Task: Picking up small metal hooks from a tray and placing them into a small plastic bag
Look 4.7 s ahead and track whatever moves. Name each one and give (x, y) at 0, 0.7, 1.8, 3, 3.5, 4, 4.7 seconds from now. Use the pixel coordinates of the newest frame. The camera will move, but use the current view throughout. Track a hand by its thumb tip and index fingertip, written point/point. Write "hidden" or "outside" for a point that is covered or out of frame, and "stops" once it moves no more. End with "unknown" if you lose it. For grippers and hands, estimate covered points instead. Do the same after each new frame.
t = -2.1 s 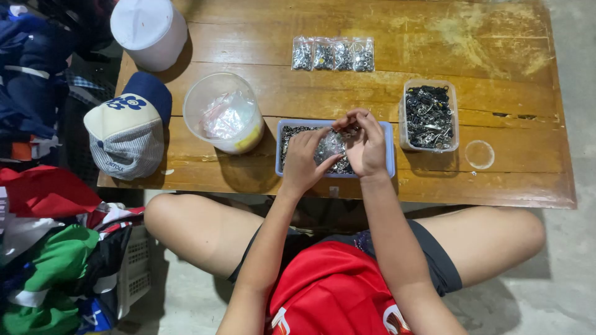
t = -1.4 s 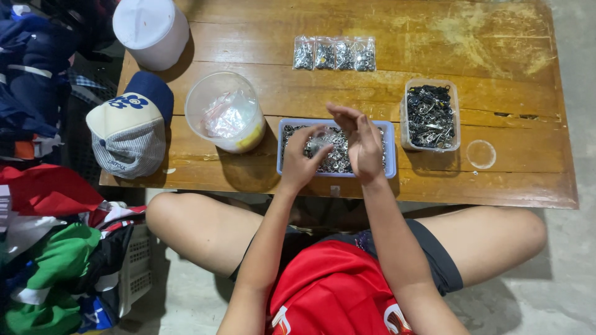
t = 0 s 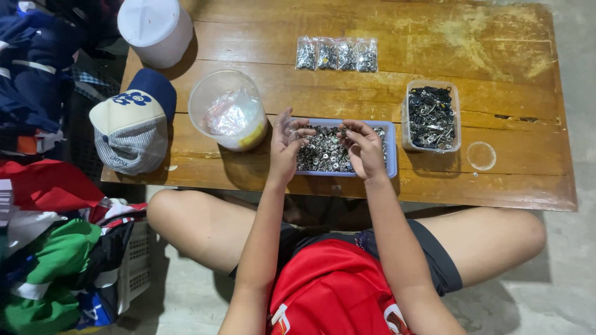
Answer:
small clear zip bag: (293, 130) (307, 133) (326, 143) (314, 136) (335, 132) (294, 126) (306, 136)
left hand: (303, 138)/(288, 109) (318, 137)/(312, 115) (337, 149)/(326, 125) (334, 136)/(316, 115) (342, 145)/(332, 130) (309, 122)/(310, 123) (284, 122)/(302, 106)
right hand: (348, 132)/(345, 122) (367, 123)/(360, 123) (354, 110)/(345, 108) (320, 157)/(325, 133) (335, 149)/(343, 125) (324, 148)/(327, 133) (326, 148)/(321, 141)

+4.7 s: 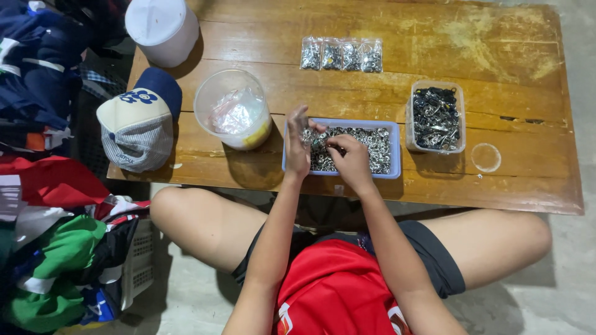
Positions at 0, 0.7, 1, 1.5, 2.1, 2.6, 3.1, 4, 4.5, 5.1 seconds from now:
small clear zip bag: (310, 136) (311, 124) (336, 139) (343, 142) (342, 141) (342, 141) (339, 139) (302, 126) (302, 128) (316, 129)
handful of small metal hooks: hidden (359, 143) (372, 134) (369, 125) (366, 122) (365, 120) hidden hidden hidden hidden
handful of small metal hooks: hidden hidden hidden hidden hidden hidden hidden hidden (349, 140) (375, 137)
left hand: (288, 121)/(306, 106) (315, 126)/(317, 112) (350, 143)/(339, 122) (357, 153)/(347, 125) (355, 151)/(345, 126) (356, 150)/(346, 126) (352, 144)/(344, 125) (319, 133)/(299, 103) (319, 134)/(306, 105) (322, 135)/(322, 111)
right hand: (329, 149)/(325, 142) (360, 131)/(358, 125) (380, 113)/(375, 111) (377, 100)/(368, 103) (383, 97)/(359, 106) (383, 99)/(359, 104) (379, 103)/(354, 102) (332, 154)/(329, 140) (340, 139)/(340, 131) (379, 127)/(374, 120)

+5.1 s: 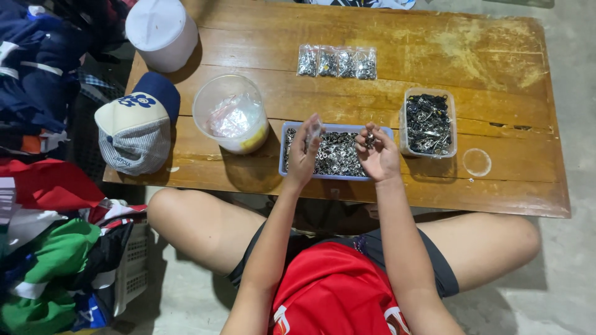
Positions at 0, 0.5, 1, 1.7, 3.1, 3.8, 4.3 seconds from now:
small clear zip bag: (313, 133) (323, 146) (333, 149) (331, 149) (325, 147) (317, 139) (315, 135)
handful of small metal hooks: (370, 141) (370, 149) (366, 133) (354, 132) hidden hidden hidden
left hand: (319, 138)/(319, 116) (339, 150)/(330, 127) (345, 156)/(337, 133) (344, 155)/(335, 132) (338, 149)/(334, 131) (293, 130)/(312, 116) (326, 142)/(311, 119)
right hand: (373, 132)/(369, 125) (374, 127)/(374, 141) (381, 106)/(375, 126) (363, 108)/(352, 120) (363, 108)/(339, 109) (327, 156)/(328, 143) (325, 152)/(330, 134)

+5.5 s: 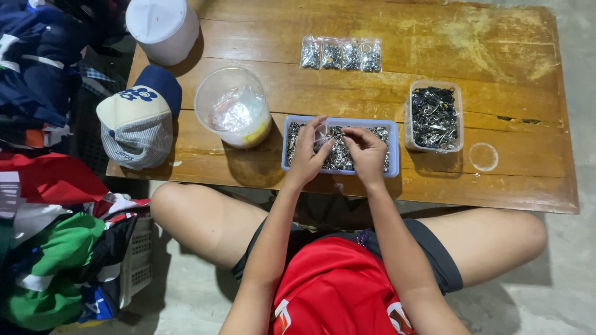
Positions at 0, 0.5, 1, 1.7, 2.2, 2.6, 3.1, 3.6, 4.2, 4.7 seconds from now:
small clear zip bag: (320, 136) (332, 145) (329, 143) (323, 145) (331, 130) (328, 131) (329, 129) (320, 54) (308, 57) (310, 58)
left hand: (333, 141)/(327, 119) (341, 151)/(336, 137) (334, 149)/(332, 131) (319, 129)/(327, 124) (336, 140)/(331, 135) (334, 140)/(330, 134) (333, 135)/(319, 118) (341, 138)/(332, 119) (334, 135)/(328, 122) (338, 139)/(332, 125)
right hand: (343, 138)/(343, 130) (338, 144)/(339, 140) (337, 145)/(326, 142) (324, 161)/(325, 136) (333, 151)/(342, 126) (339, 141)/(338, 133) (335, 141)/(336, 131) (324, 64)/(327, 57) (315, 63)/(322, 43) (315, 72)/(320, 57)

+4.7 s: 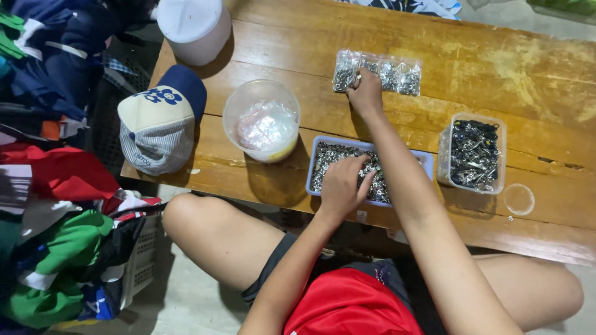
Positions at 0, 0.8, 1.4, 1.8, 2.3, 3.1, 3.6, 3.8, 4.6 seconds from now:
small clear zip bag: hidden hidden hidden hidden (258, 110) (379, 174) (379, 170) (378, 168) (387, 178)
left hand: (374, 173)/(369, 156) (375, 175)/(370, 161) (285, 120)/(279, 112) (275, 127)/(263, 108) (265, 108)/(263, 102) (395, 178)/(392, 163) (375, 149)/(371, 147) (365, 145)/(365, 138) (400, 197)/(402, 160)
right hand: (349, 90)/(356, 75) (341, 89)/(346, 72) (390, 163)/(394, 158) (390, 175)/(390, 169) (394, 173)/(394, 170) (386, 174)/(383, 181) (392, 169)/(390, 166) (395, 166)/(395, 159) (395, 166)/(401, 152)

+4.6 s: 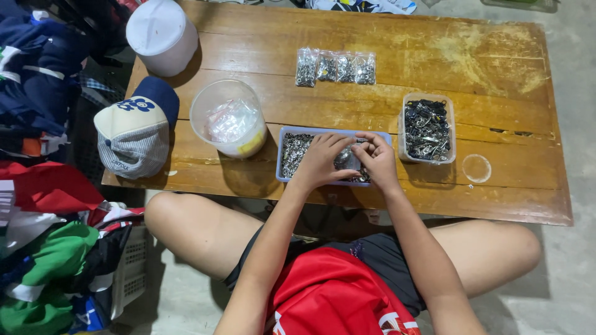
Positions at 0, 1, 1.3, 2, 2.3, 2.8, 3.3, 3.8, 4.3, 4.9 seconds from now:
small clear zip bag: (346, 158) (332, 152) (332, 152) (306, 140) (296, 138) (311, 141) (334, 151) stops
handful of small metal hooks: hidden hidden hidden hidden hidden (355, 151) (370, 146) (361, 136) (355, 136) hidden
left hand: (359, 174)/(356, 139) (350, 149)/(339, 151) (345, 145)/(338, 149) (307, 132)/(313, 119) (277, 125)/(302, 118) (330, 139)/(318, 122) (351, 160)/(337, 133) stops
right hand: (353, 147)/(358, 134) (367, 140)/(363, 135) (359, 147)/(359, 138) (343, 152)/(347, 143) (337, 163)/(337, 150) (349, 153)/(347, 144) (372, 138)/(368, 129) (368, 116)/(361, 119) (363, 119)/(352, 120) (362, 122)/(349, 123)

